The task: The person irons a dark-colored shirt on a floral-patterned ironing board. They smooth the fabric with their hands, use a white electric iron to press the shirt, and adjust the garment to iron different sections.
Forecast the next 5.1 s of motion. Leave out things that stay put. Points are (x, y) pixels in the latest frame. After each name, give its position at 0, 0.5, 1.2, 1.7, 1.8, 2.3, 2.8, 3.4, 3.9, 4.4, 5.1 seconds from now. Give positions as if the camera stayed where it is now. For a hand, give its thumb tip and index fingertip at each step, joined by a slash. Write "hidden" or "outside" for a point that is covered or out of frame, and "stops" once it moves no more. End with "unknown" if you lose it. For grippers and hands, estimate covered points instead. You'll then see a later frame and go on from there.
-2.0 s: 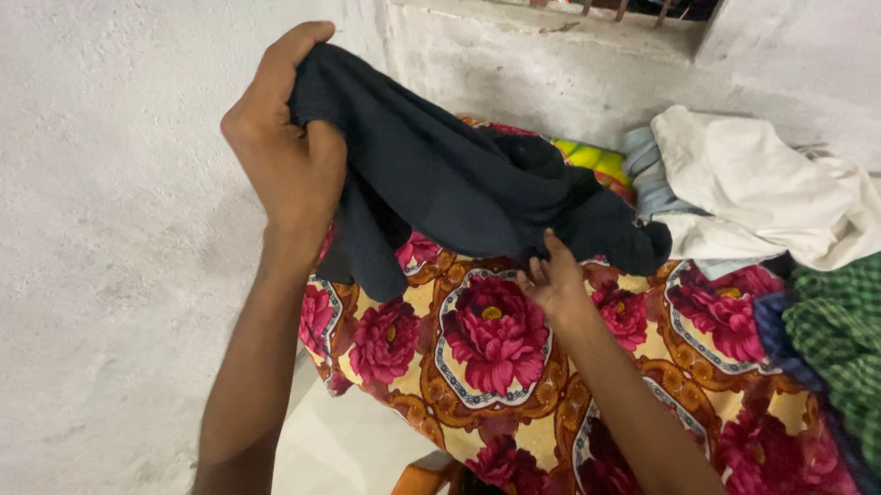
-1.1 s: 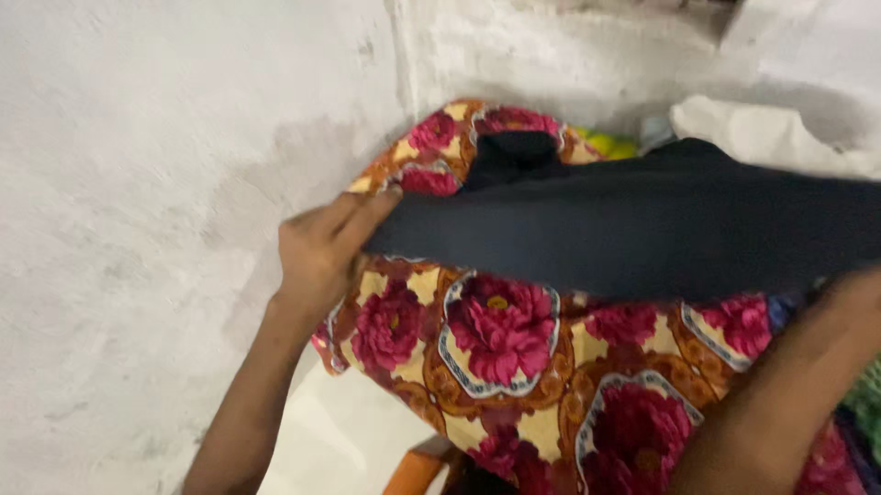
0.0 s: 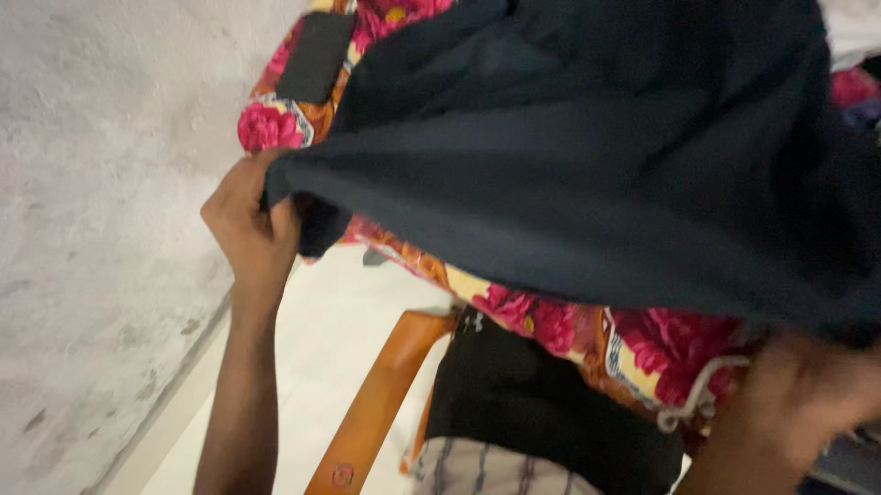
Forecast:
dark navy shirt: (606, 158) (603, 181) (600, 177) (581, 167) (579, 166) (601, 149) (600, 156) (578, 161) (576, 175) (585, 154) (558, 145)
left hand: (281, 185)/(292, 163) (378, 288)/(373, 185) outside outside outside (528, 124)/(519, 70) (500, 204)/(475, 141) (502, 204)/(470, 144) (499, 205)/(470, 150) (535, 207)/(509, 150) (598, 265)/(618, 241)
right hand: outside/(865, 273) (810, 344)/(817, 317) (684, 302)/(686, 304) (700, 325)/(707, 325) (701, 322)/(710, 321) (711, 292)/(739, 293) (701, 299)/(778, 273) (688, 140)/(726, 94) (736, 97)/(740, 94) (708, 75)/(726, 42) (712, 46)/(714, 42)

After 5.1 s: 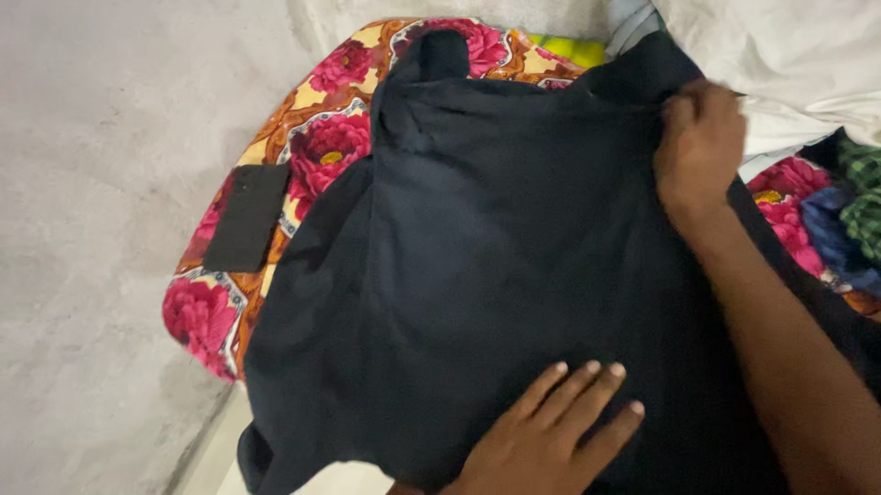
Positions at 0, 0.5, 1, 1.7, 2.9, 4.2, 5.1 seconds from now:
dark navy shirt: (530, 268) (547, 261) (557, 288) (563, 320) (566, 299) (559, 284) (540, 346)
left hand: (618, 469)/(631, 410) outside/(638, 410) outside/(660, 434) outside (357, 362)/(339, 293) (327, 389)/(323, 400) outside
right hand: (672, 125)/(674, 121) (704, 131)/(709, 126) (742, 244)/(768, 238) (795, 332)/(834, 309) (729, 404)/(772, 363) (751, 380)/(769, 364) (806, 478)/(794, 448)

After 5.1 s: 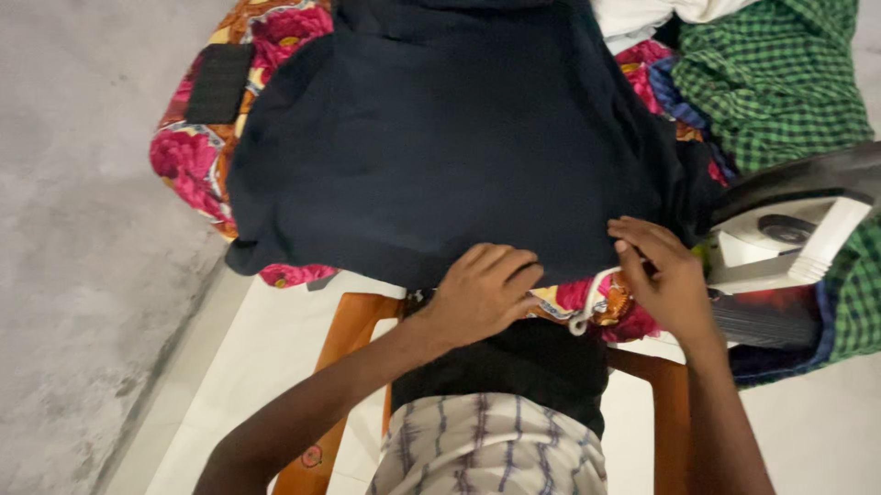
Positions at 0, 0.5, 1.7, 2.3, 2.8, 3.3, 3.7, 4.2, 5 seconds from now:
white electric iron: (791, 227) (791, 227) (791, 227) (791, 227) (744, 247) (673, 187) (573, 199) (529, 157) (492, 170)
left hand: (538, 305)/(538, 271) (553, 293)/(553, 277) (553, 305)/(562, 283) (551, 300)/(562, 278) (552, 303)/(552, 280) (556, 308)/(551, 279) (551, 318)/(542, 273) (540, 318)/(539, 275) (543, 316)/(542, 272)
right hand: (621, 247)/(616, 231) (621, 271)/(621, 270) (646, 287)/(681, 300) (863, 300)/(864, 291) (773, 255)/(787, 252) (677, 209)/(711, 195) (580, 178)/(601, 172) (540, 129)/(570, 138) (496, 164)/(519, 156)

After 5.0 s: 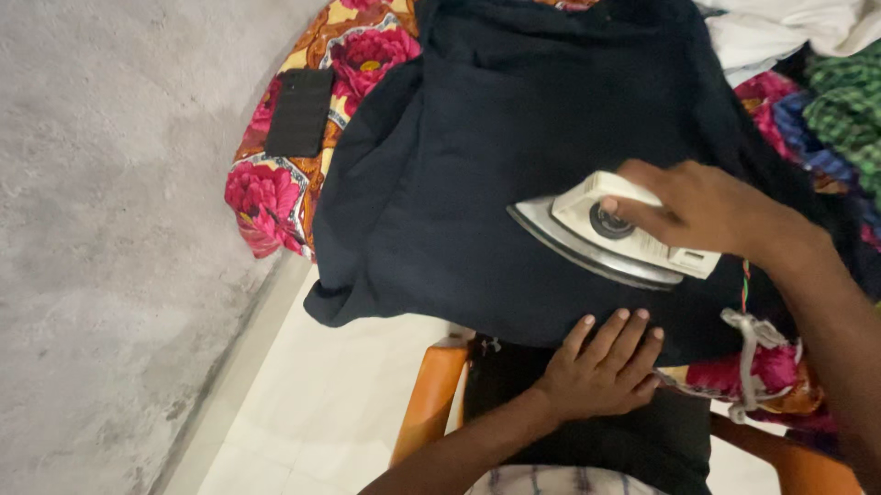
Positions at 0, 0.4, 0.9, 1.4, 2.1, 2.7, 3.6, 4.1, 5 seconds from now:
dark navy shirt: (564, 165) (564, 165) (564, 165) (564, 165) (564, 165) (583, 177) (563, 159) (545, 172) (545, 184)
white electric iron: (619, 231) (547, 204) (504, 164) (470, 222) (464, 166) (474, 169) (464, 168) (452, 240) (528, 240)
left hand: (656, 381)/(653, 330) (655, 373)/(648, 329) (659, 376)/(655, 338) (666, 371)/(656, 339) (662, 373)/(647, 348) (410, 192)/(393, 176) (391, 135)/(379, 145) (400, 143)/(383, 152) (403, 150)/(391, 154)
right hand: (605, 212)/(625, 200) (531, 174)/(554, 166) (480, 119)/(511, 119) (447, 170)/(474, 197) (444, 109)/(466, 147) (448, 112)/(467, 136) (442, 115)/(464, 150) (428, 185)/(459, 211) (511, 189)/(547, 182)

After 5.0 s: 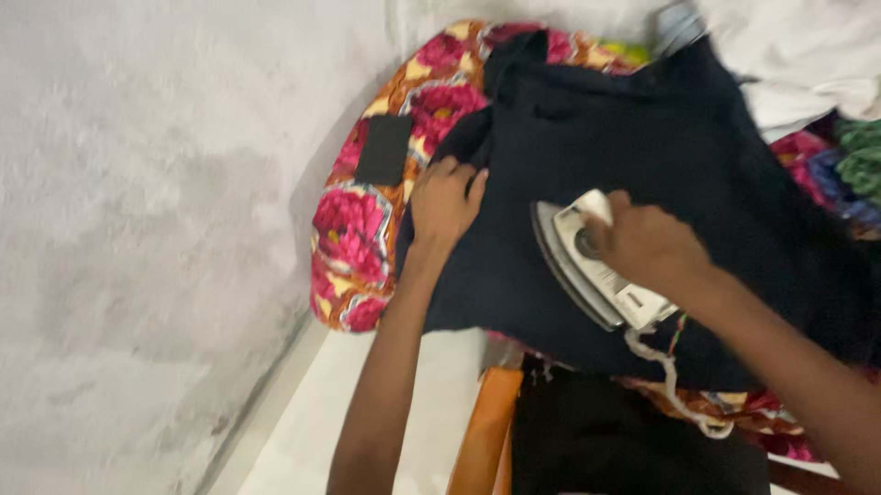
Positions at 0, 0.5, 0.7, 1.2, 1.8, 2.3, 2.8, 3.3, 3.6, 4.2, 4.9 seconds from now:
dark navy shirt: (619, 213) (637, 228) stops
white electric iron: (603, 261) (594, 231) (615, 231) (706, 246) (779, 308) (802, 285) (832, 322) (713, 296) (701, 262) (673, 231) (675, 197)
left hand: (488, 172)/(474, 175) (545, 234)/(537, 207) (561, 243)/(540, 204) (571, 251)/(546, 215) (571, 253)/(546, 221) (571, 257)/(544, 226) (571, 261)/(542, 232) stops
right hand: (589, 214)/(621, 211) (580, 186)/(609, 187) (606, 186)/(636, 185) (703, 199)/(742, 206) (780, 258)/(816, 267) (801, 234)/(848, 243) (827, 272)/(877, 285) (703, 263)/(730, 259) (691, 227)/(717, 219) (684, 225)/(690, 171) (683, 184)/(702, 141)

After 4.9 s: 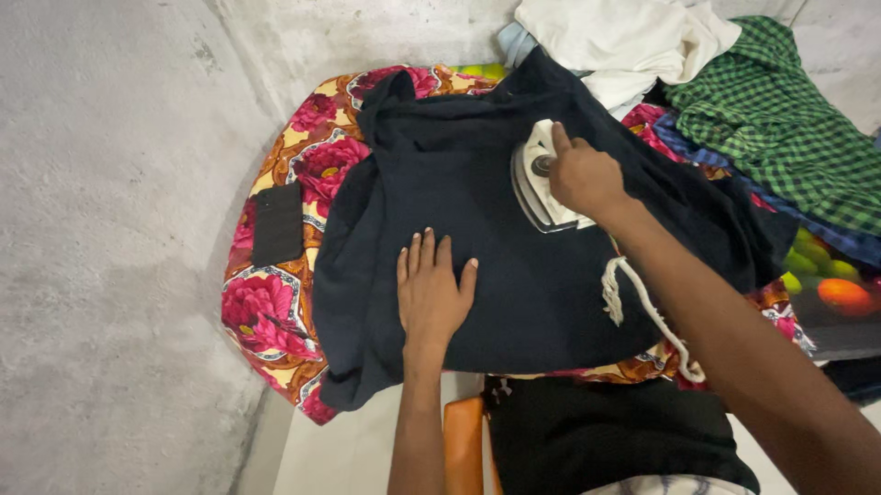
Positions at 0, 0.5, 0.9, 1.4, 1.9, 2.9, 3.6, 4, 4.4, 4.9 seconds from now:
white electric iron: (551, 179) (586, 187) (593, 173) (622, 197) (646, 265) (514, 265) (452, 209) (439, 195) (458, 220) (493, 269)
left hand: (471, 261)/(442, 237) (470, 258)/(442, 234) (468, 254)/(440, 229) (457, 250)/(431, 224) (456, 250)/(431, 224) (423, 242)/(401, 221) (415, 244)/(396, 217) (416, 246)/(396, 220) (416, 249)/(395, 224) (470, 253)/(455, 229)
right hand: (554, 166)/(560, 125) (595, 172)/(605, 132) (601, 157)/(611, 117) (622, 183)/(641, 141) (670, 263)/(672, 209) (537, 260)/(516, 210) (459, 195)/(449, 152) (449, 183)/(439, 140) (465, 207)/(459, 162) (488, 275)/(507, 227)

